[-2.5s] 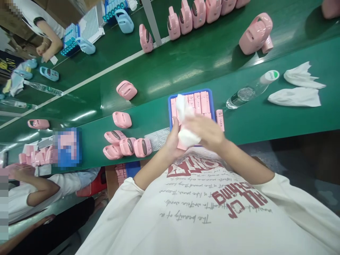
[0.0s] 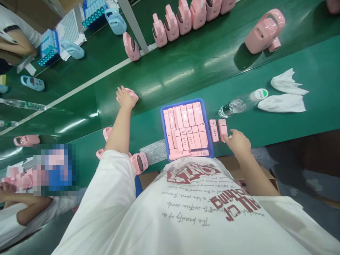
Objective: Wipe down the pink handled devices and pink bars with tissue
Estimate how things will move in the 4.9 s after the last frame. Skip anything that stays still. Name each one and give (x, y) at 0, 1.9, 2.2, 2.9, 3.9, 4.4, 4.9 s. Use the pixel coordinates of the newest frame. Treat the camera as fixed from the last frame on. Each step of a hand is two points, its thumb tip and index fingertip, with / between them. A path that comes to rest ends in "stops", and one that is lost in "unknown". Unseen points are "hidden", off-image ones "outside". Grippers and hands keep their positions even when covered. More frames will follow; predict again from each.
white tissue: hidden (219, 135) (195, 133) (211, 127) (199, 128) (219, 138) (245, 129)
pink bar: (223, 130) hidden hidden hidden hidden hidden (220, 141)
pink bar: hidden (181, 147) (186, 148) (181, 149) (190, 157) (213, 156) (235, 139)
pink handled device: (129, 96) (147, 144) (147, 144) (147, 144) (147, 144) (147, 144) (148, 141)
left hand: (134, 98)/(122, 87) (174, 137)/(187, 135) (188, 146)/(185, 138) (173, 137)/(191, 144) (189, 140)/(197, 150) (193, 149)/(193, 146) (162, 144)/(142, 136)
right hand: (224, 135)/(230, 132) (223, 131)/(218, 118) (193, 142)/(190, 127) (219, 123)/(220, 108) (201, 142)/(192, 134) (216, 141)/(218, 133) (238, 126)/(248, 124)

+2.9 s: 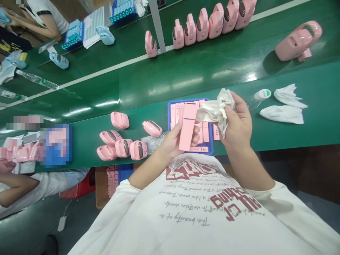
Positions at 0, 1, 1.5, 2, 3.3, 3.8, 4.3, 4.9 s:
white tissue: (218, 111) (207, 111) (221, 131) (246, 131) hidden hidden hidden (226, 66)
pink bar: (188, 127) (194, 139) (211, 146) (234, 137) (239, 141) stops
pink handled device: (152, 129) (152, 129) (152, 129) (152, 129) (150, 127) (148, 126) (145, 122) (168, 121)
clear plastic bottle: (254, 101) (254, 101) (254, 101) (254, 101) (312, 99) (293, 105) (266, 93) (252, 98)
left hand: (182, 115)/(197, 123) (194, 126)/(200, 136) (196, 138)/(196, 137) (164, 135)/(146, 125) (144, 130)/(151, 123) (136, 137)/(153, 118) (156, 137)/(150, 114) (182, 146)/(172, 118)
right hand: (226, 106)/(228, 95) (206, 124)/(199, 117) (218, 133)/(220, 128) (240, 127)/(249, 126) (306, 81)/(293, 85) (288, 101)/(284, 90) (326, 63)/(309, 59) (229, 71)/(229, 67)

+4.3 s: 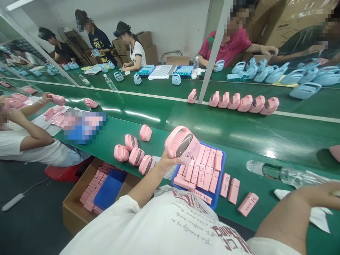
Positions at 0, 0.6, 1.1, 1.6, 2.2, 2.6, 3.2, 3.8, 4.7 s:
white tissue: hidden (253, 138) (210, 148) (208, 154) (191, 160) (196, 161) (228, 152) (207, 171) (208, 150)
pink handled device: (182, 145) (201, 153) (199, 152) (200, 162) (201, 172) (205, 171) (206, 157) (202, 154) (192, 169)
clear plastic bottle: (284, 174) (269, 169) stops
left hand: (183, 160)/(182, 141) (202, 177)/(200, 152) (206, 176)/(206, 151) unknown
right hand: (338, 174)/(325, 164) (255, 143)/(254, 139) (209, 161)/(204, 146) (208, 166)/(203, 151) (197, 161)/(190, 159) (204, 163)/(196, 156) (226, 162)/(222, 147) (198, 181)/(195, 174) (210, 153)/(204, 157)

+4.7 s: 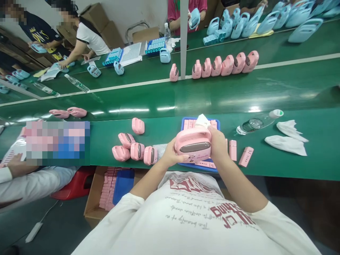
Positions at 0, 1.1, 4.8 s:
white tissue: (203, 122) (241, 158) hidden
pink bar: (246, 157) (236, 135) (181, 109)
pink handled device: (193, 145) (177, 97) (176, 107)
pink handled device: (150, 155) hidden (153, 132)
left hand: (190, 157)/(188, 136) (182, 100)/(175, 97) (160, 147)/(146, 132)
right hand: (206, 125)/(201, 130) (238, 144)/(238, 147) unknown

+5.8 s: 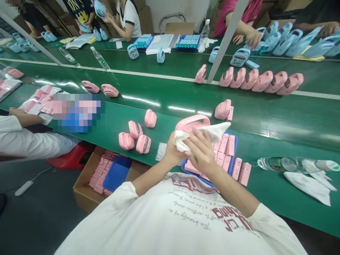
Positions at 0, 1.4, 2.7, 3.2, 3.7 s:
white tissue: (199, 136) (183, 137) (238, 147) (248, 178) (250, 158)
pink bar: (244, 174) (244, 174) hidden (243, 173) (244, 150)
pink handled device: hidden (196, 144) (199, 139) (185, 113) (190, 103)
right hand: (190, 148)/(185, 135) (188, 147)/(179, 143) (240, 142)/(238, 139) (239, 172)/(245, 175) (244, 150)/(243, 152)

